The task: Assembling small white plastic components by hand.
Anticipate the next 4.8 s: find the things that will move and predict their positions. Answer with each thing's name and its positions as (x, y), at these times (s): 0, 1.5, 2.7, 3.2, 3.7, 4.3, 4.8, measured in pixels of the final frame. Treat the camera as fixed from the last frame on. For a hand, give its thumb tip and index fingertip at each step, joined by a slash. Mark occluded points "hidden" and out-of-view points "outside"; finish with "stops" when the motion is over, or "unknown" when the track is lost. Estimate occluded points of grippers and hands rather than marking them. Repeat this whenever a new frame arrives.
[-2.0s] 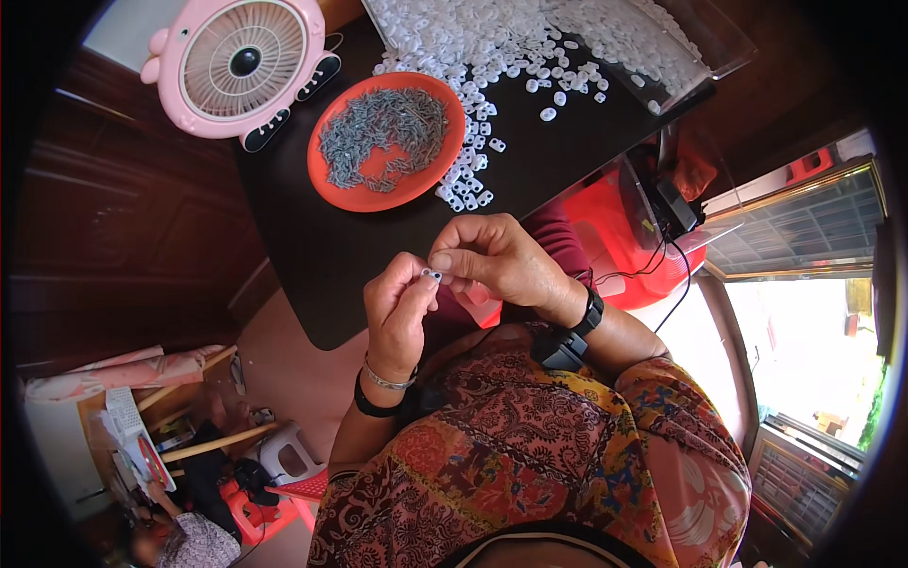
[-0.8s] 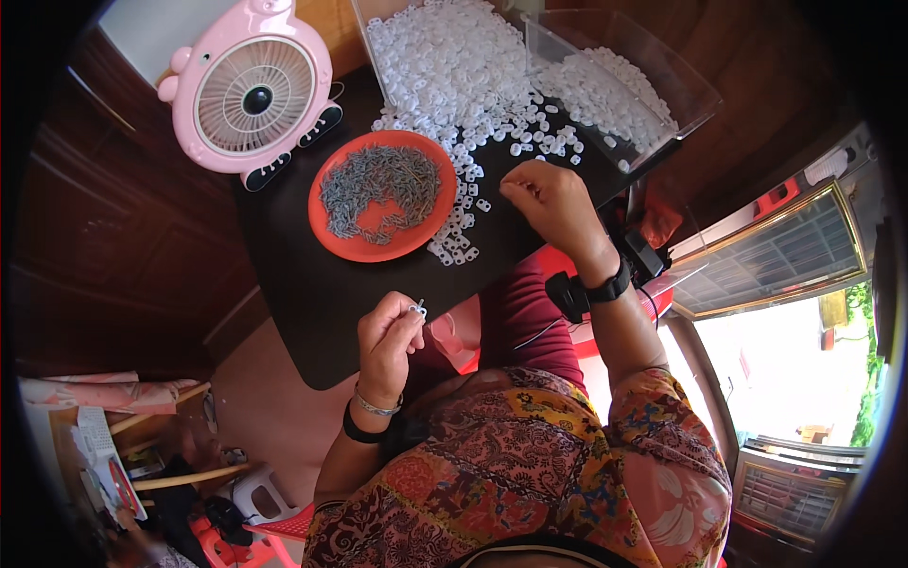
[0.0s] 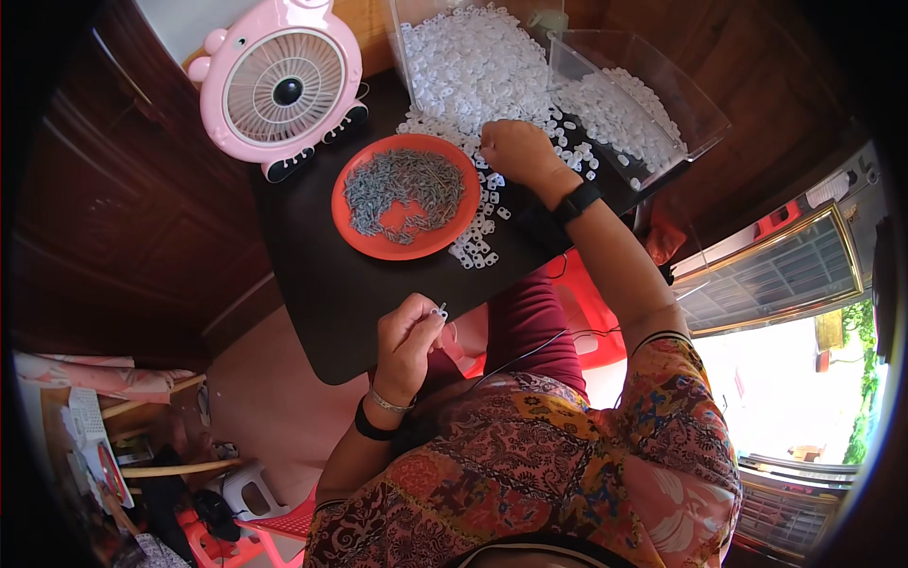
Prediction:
left hand: (437, 313)/(439, 327) (445, 300)/(452, 306) (438, 302)/(442, 315) stops
right hand: (488, 148)/(492, 148) (458, 276)/(450, 267) (460, 286)/(451, 272) (468, 277)/(461, 272) (464, 287)/(459, 275) (462, 293)/(457, 284) (465, 297)/(458, 289)

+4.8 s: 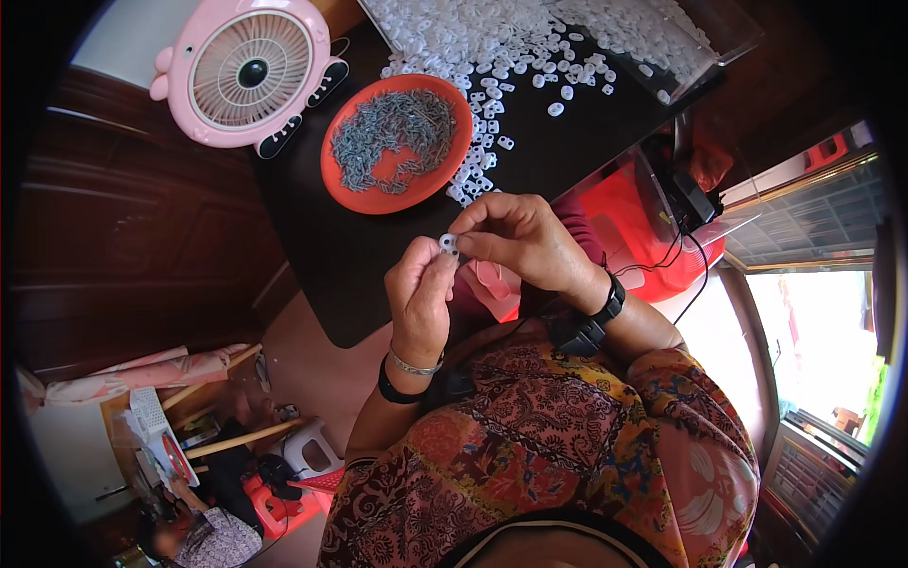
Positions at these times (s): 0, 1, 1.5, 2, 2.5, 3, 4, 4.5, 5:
white plastic two-hole base piece: (450, 251) (446, 259) (452, 261) (469, 237) hidden hidden hidden hidden hidden
white plastic oval cap: (448, 241) (446, 257) (452, 258) (470, 234) hidden hidden hidden hidden hidden
left hand: (447, 253)/(448, 272) (427, 251)/(436, 275) (432, 251)/(447, 274) (433, 253)/(452, 271) (424, 248)/(443, 263) (429, 249)/(448, 264) (416, 255)/(431, 269) (415, 257)/(429, 269) (411, 256)/(423, 265)
right hand: (464, 244)/(456, 236) (447, 280)/(442, 249) (452, 278)/(451, 251) (475, 248)/(473, 222) (586, 25)/(580, 6) (510, 143)/(512, 135) (435, 260)/(421, 249) (409, 148)/(407, 145) (415, 144)/(417, 139)

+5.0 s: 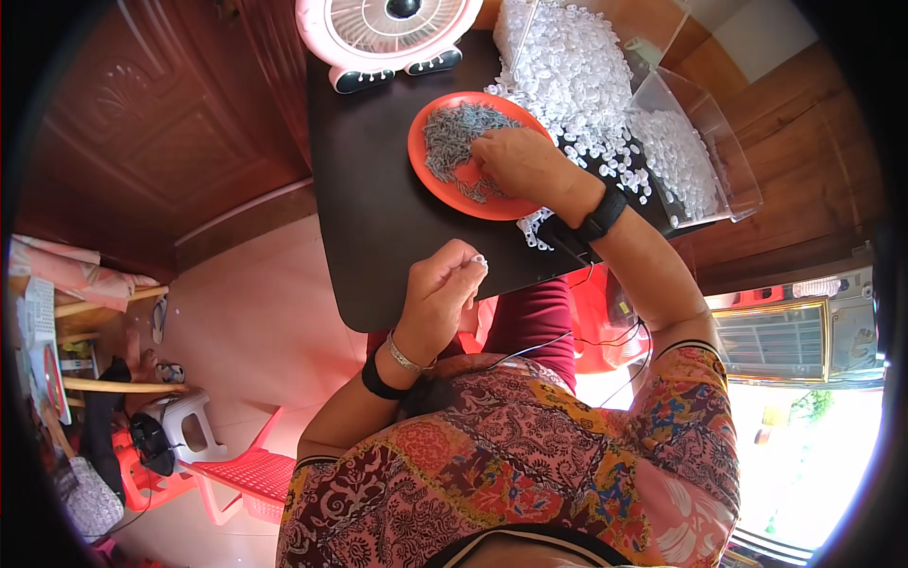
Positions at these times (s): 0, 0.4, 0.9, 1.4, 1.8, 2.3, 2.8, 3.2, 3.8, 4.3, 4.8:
white plastic two-hole base piece: (480, 260) (473, 256) (465, 249) (465, 251) (467, 249) (468, 250) (467, 254) (475, 263) (542, 239) (575, 224) (556, 212)
small metal spring: hidden hidden (485, 224) (473, 247) (474, 246) (475, 246) (501, 243) (521, 240) (552, 237) (580, 219) hidden
left hand: (479, 263)/(483, 276) (470, 258)/(475, 273) (461, 251)/(463, 266) (460, 252)/(464, 266) (464, 253)/(468, 267) (466, 256)/(468, 268) (467, 253)/(469, 274) (476, 261)/(477, 282) (543, 238)/(537, 259) (575, 222)/(565, 242) (557, 208)/(553, 227)
right hand: (487, 165)/(489, 161) (493, 162)/(487, 158) (496, 221)/(492, 223) (483, 240)/(476, 245) (484, 240)/(478, 243) (484, 240)/(478, 242) (481, 250)/(483, 253) (485, 259)/(485, 261) (565, 240)/(553, 241) (587, 220)/(582, 225) (588, 209)/(587, 206)

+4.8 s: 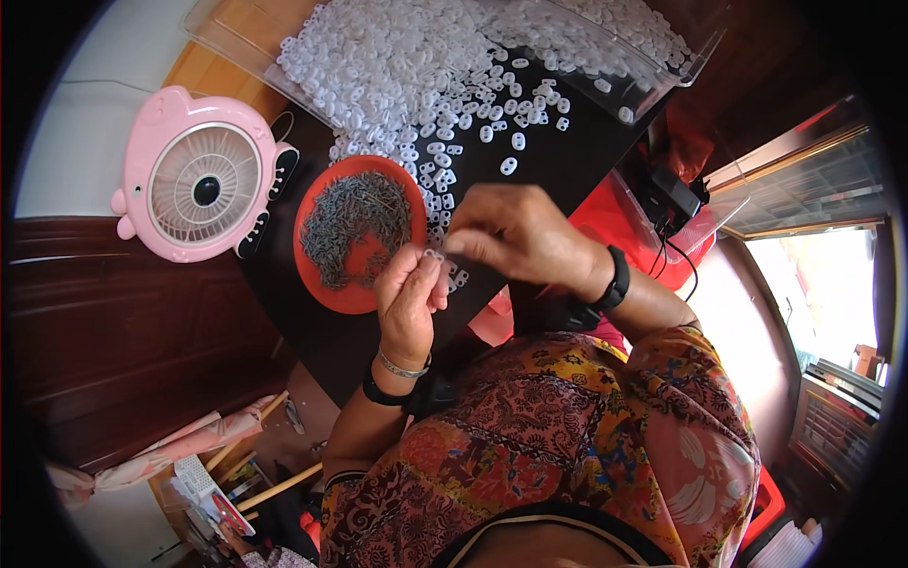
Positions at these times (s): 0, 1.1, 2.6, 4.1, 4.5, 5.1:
white plastic two-hole base piece: (434, 256) (415, 259) (423, 255) (426, 255) (424, 259) (425, 265)
white plastic oval cap: hidden (429, 234) (428, 235) (426, 248) (424, 255) (425, 259)
left hand: (429, 255)/(443, 271) (407, 259)/(425, 272) (421, 258)/(425, 277) (414, 256)/(432, 268) (412, 255)/(428, 273) (403, 256)/(419, 283)
right hand: (461, 232)/(464, 222) (438, 232)/(429, 228) (440, 231)/(430, 225) (432, 274)/(425, 245) (435, 278)/(420, 252) (429, 287)/(418, 252)

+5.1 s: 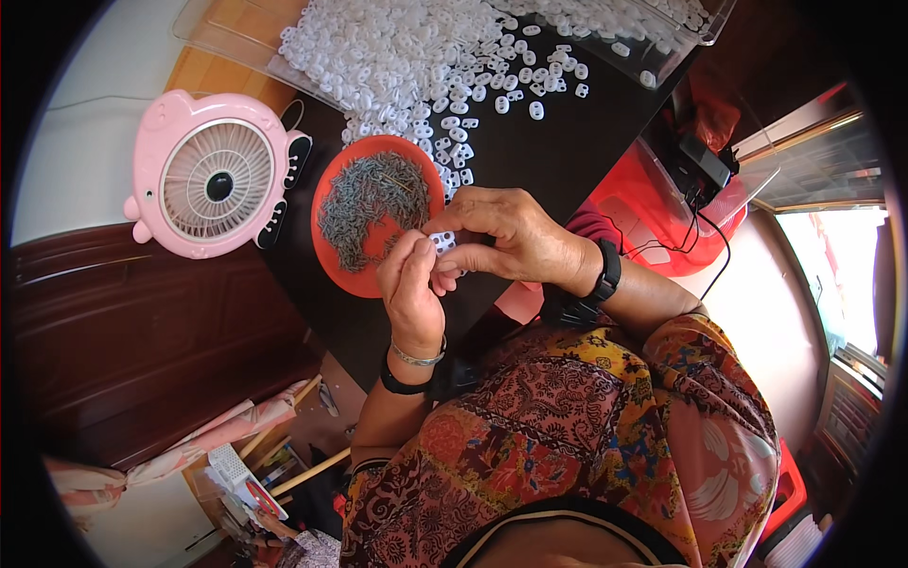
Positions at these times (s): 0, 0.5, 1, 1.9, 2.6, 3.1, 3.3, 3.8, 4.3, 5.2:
white plastic two-hole base piece: hidden hidden hidden hidden (430, 230) (399, 226) (362, 216) (342, 225) (357, 219) (338, 224)
left hand: (420, 237)/(438, 263) (425, 238)/(437, 261) (434, 246)/(447, 275) (432, 238)/(453, 253) (419, 228)/(453, 230) (393, 223)/(412, 235) (355, 220)/(373, 226) (340, 225)/(356, 229) (354, 222)/(369, 227) (336, 227)/(352, 231)
right hand: (448, 268)/(435, 232) (447, 264)/(437, 232) (452, 270)/(446, 242) (478, 118)/(478, 109) (445, 236)/(436, 227) (419, 233)/(392, 218) (382, 220)/(355, 210) (399, 222)/(400, 211) (388, 209)/(380, 204) (401, 231)/(393, 221)

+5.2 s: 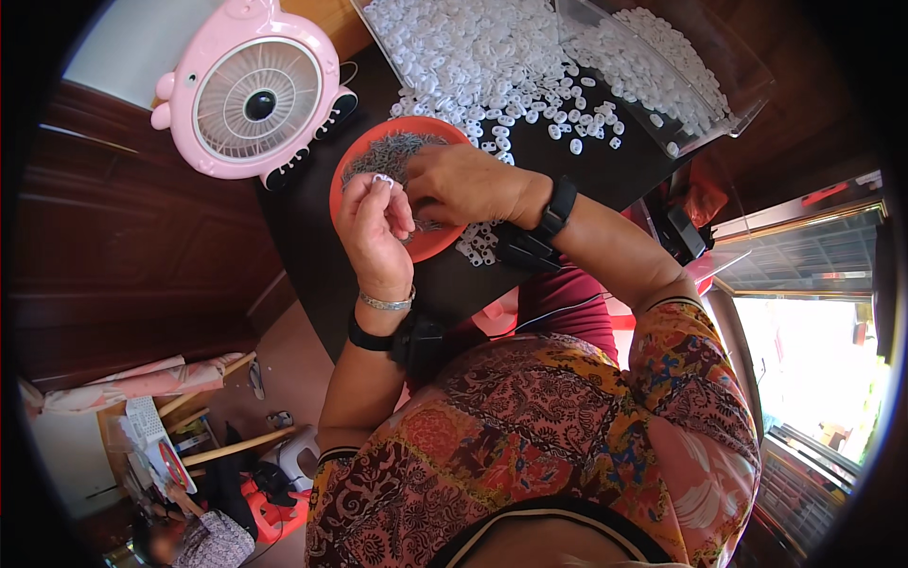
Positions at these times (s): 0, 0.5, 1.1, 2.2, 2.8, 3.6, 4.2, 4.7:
white plastic two-hole base piece: (383, 179) (385, 179) (393, 181) (414, 185) (415, 184) (410, 191) (413, 185) (417, 184)
left hand: (380, 181)/(394, 190) (378, 182)/(392, 191) (386, 183)/(400, 192) (409, 185)/(424, 196) (409, 185)/(424, 196) (414, 189)/(424, 201) (407, 184)/(423, 194) (411, 183)/(425, 193)
right hand: (425, 211)/(420, 200) (420, 184)/(415, 173) (421, 173)/(413, 166) (413, 162)/(417, 175) (410, 165)/(419, 180) (411, 182)/(421, 188) (455, 138)/(457, 127) (558, 143)/(573, 138)

